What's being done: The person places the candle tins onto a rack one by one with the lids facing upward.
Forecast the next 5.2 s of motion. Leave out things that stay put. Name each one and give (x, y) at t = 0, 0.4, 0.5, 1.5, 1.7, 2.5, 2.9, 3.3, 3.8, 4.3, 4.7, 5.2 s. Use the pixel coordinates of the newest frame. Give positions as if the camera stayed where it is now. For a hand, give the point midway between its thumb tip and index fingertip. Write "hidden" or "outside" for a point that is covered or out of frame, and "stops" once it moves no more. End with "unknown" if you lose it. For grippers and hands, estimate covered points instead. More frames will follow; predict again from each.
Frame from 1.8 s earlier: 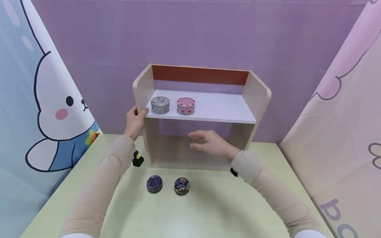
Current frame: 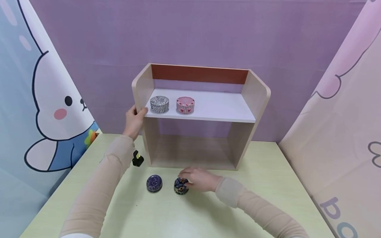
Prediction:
dark multicolored patterned candle tin: (181, 186) (181, 186) (181, 186) (181, 186) (179, 187) hidden hidden hidden (181, 181) (186, 177) (189, 174) (192, 173)
right hand: (180, 182) (180, 186) (180, 187) (177, 190) (177, 190) (178, 191) (177, 189) (177, 182) (180, 177) (183, 177) (186, 176) (188, 174)

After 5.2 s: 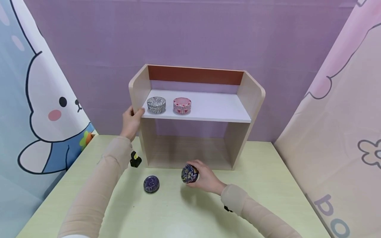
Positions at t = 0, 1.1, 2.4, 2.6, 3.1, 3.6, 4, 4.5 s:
dark multicolored patterned candle tin: (190, 173) (195, 166) (199, 158) (199, 157) (202, 151) (205, 145) (208, 139) (211, 132)
right hand: (186, 174) (190, 167) (195, 159) (196, 158) (199, 152) (202, 145) (206, 139) (208, 133)

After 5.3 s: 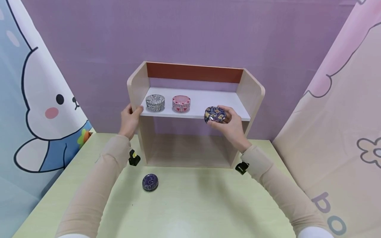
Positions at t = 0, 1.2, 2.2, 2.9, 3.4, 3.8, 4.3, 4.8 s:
dark multicolored patterned candle tin: (215, 115) (213, 103) (208, 103) stops
right hand: (212, 114) (210, 101) (205, 100) (204, 101) stops

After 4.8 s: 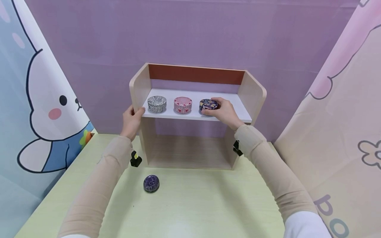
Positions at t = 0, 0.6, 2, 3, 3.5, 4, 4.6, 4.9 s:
right hand: (205, 104) (206, 104) (207, 102) (212, 114) (206, 131) (195, 143) (182, 153) (179, 155)

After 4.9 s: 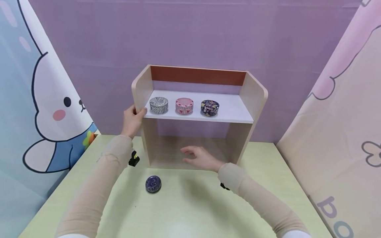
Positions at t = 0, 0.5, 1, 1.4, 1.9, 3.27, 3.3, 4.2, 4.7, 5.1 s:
right hand: (181, 156) (171, 164) (162, 177) (159, 182) (151, 186) (149, 189) (149, 189) (152, 188) (158, 183) (161, 179)

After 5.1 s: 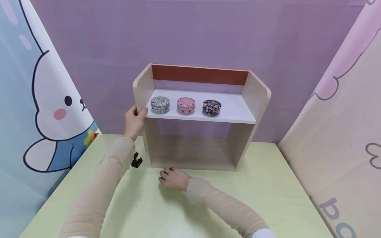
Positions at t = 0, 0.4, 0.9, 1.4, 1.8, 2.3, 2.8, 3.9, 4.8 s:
purple candle tin: hidden (170, 180) (176, 176) (183, 174) (186, 172) (186, 173) (188, 172) (201, 165) (217, 152)
right hand: (162, 179) (169, 177) (173, 176) (178, 174) (183, 175) (184, 175) (186, 172) (198, 165) (214, 152)

